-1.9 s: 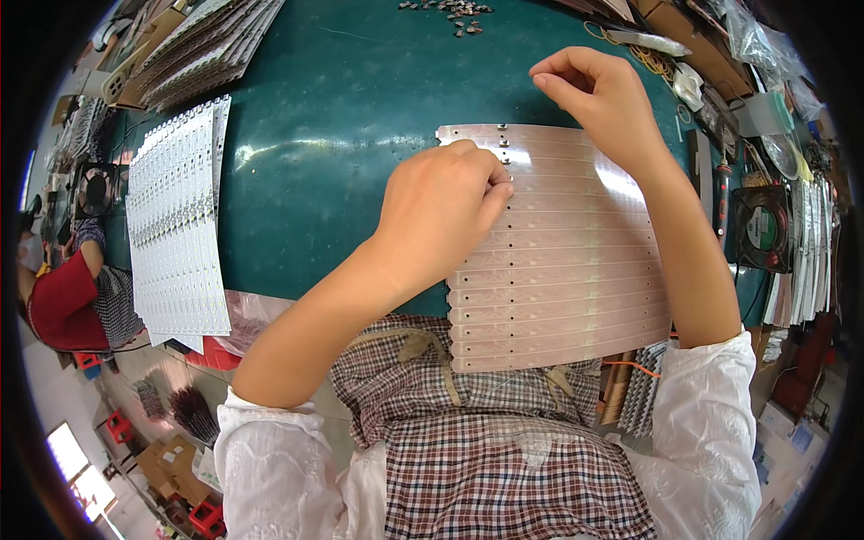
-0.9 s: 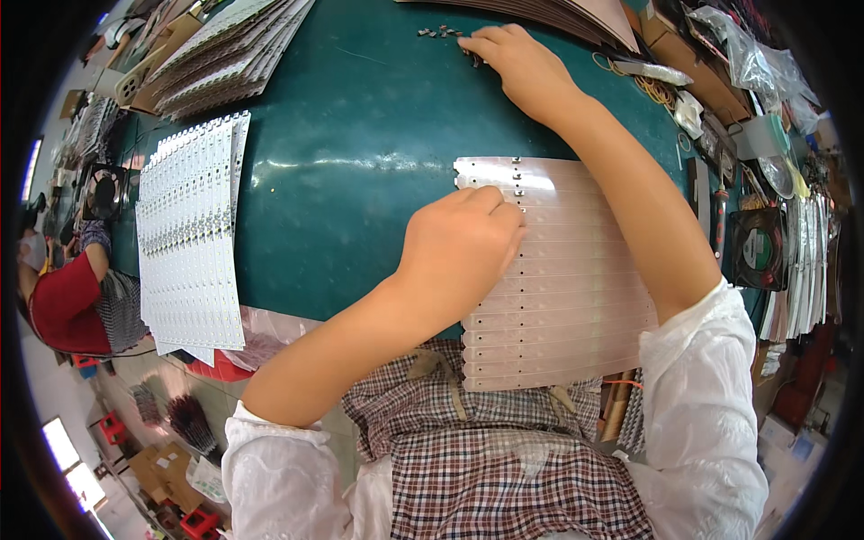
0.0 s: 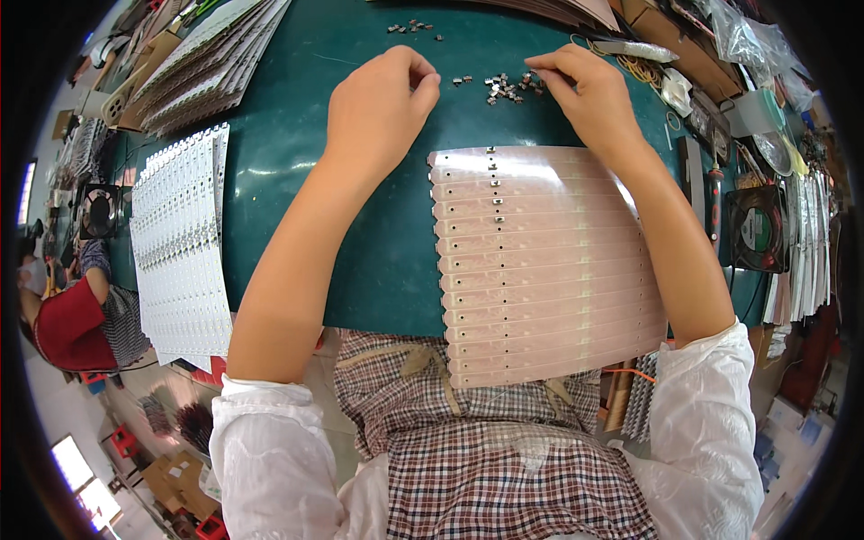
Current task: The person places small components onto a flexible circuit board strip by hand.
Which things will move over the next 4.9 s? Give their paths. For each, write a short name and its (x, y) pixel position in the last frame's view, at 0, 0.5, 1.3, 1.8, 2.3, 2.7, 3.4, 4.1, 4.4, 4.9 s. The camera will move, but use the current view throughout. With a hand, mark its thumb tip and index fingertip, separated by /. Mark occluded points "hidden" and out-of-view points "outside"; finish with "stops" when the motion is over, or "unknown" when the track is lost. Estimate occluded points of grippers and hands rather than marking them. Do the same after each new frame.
small metal component: (439, 77) (486, 220) (501, 226) (500, 232) stops
small metal component: (528, 65) (549, 150) (550, 197) (547, 207) (518, 241) (503, 248) (496, 255) hidden hidden hidden
small metal component: hidden (457, 81) (457, 81) (457, 81) (458, 79) (460, 75) (485, 238) (503, 257) (503, 262) (503, 270)
left hand: (432, 80)/(419, 81) (478, 225)/(478, 210) (489, 229)/(481, 222) (486, 238)/(487, 232) (455, 81)/(447, 73) (454, 77)/(441, 72) (476, 239)/(466, 228) (492, 263)/(483, 255) (492, 267)/(484, 262) (497, 271)/(489, 269)
right hand: (541, 74)/(533, 64) (559, 157)/(554, 151) (559, 204)/(552, 193) (555, 211)/(549, 203) (526, 242)/(527, 236) (516, 246)/(517, 241) (510, 254)/(516, 252) (543, 165)/(539, 157) (532, 117)/(530, 111) (475, 76)/(477, 72)

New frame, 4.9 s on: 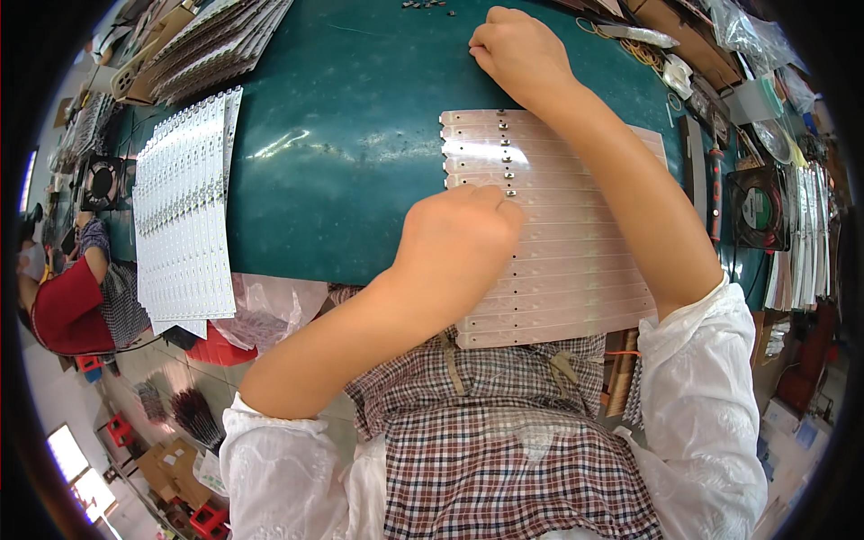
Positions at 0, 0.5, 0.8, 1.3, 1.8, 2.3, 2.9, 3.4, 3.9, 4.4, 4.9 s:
small metal component: (471, 50) (543, 173) (518, 242) (515, 241) stops
small metal component: hidden (496, 63) (503, 65) (476, 128) (481, 229) (510, 257) (513, 256) (515, 255) (514, 260) stops
small metal component: hidden hidden hidden hidden hidden hidden hidden hidden (512, 69) (531, 48) (524, 278)
left hand: (504, 231)/(497, 228) (491, 70)/(479, 66) (495, 74)/(482, 71) (465, 129)/(452, 126) (469, 232)/(462, 225) (501, 261)/(492, 251) unknown
right hand: (483, 52)/(485, 50) (558, 175)/(552, 167) (531, 248)/(532, 242) (524, 241)/(530, 236) (524, 249)/(529, 241) (535, 225)/(533, 219) (536, 101)/(536, 98) (537, 93)/(537, 89) (524, 71)/(521, 65) (538, 47)/(538, 46) (532, 281)/(538, 274)

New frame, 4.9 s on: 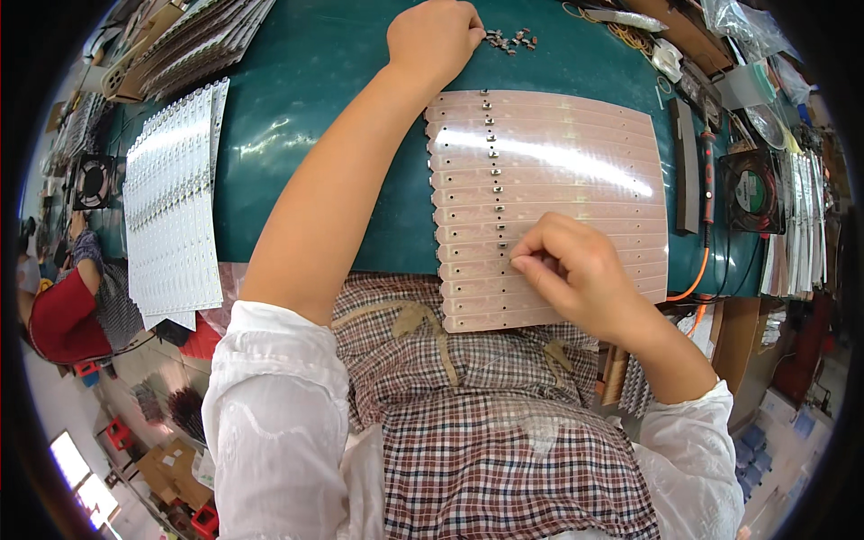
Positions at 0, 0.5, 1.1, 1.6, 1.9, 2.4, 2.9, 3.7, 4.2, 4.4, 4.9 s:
small metal component: (483, 32) (444, 58) (448, 185) (502, 274) (505, 272) (506, 276) (506, 279) stops
small metal component: hidden hidden hidden hidden hidden hidden (503, 45) (532, 283) (508, 287) (508, 286) (504, 292)
small metal component: hidden hidden hidden hidden hidden hidden hidden (504, 44) (472, 61) (450, 93) (433, 165)
left hand: (477, 30)/(468, 28) (432, 62)/(429, 56) (442, 186)/(437, 182) (493, 274)/(488, 266) (494, 269)/(488, 263) (493, 272)/(493, 270) (498, 280)/(494, 272) (498, 47)/(487, 39) (461, 66)/(455, 59) (445, 101)/(440, 96) (425, 174)/(423, 160)
right hand: (522, 262)/(528, 255) (513, 256)/(520, 253) (510, 266)/(517, 259) (533, 233)/(534, 224) (542, 130)/(545, 122) (546, 64)/(548, 58) (513, 45)/(524, 44) (544, 287)/(540, 277) (521, 291)/(523, 287) (522, 291)/(524, 282) (521, 298)/(526, 294)

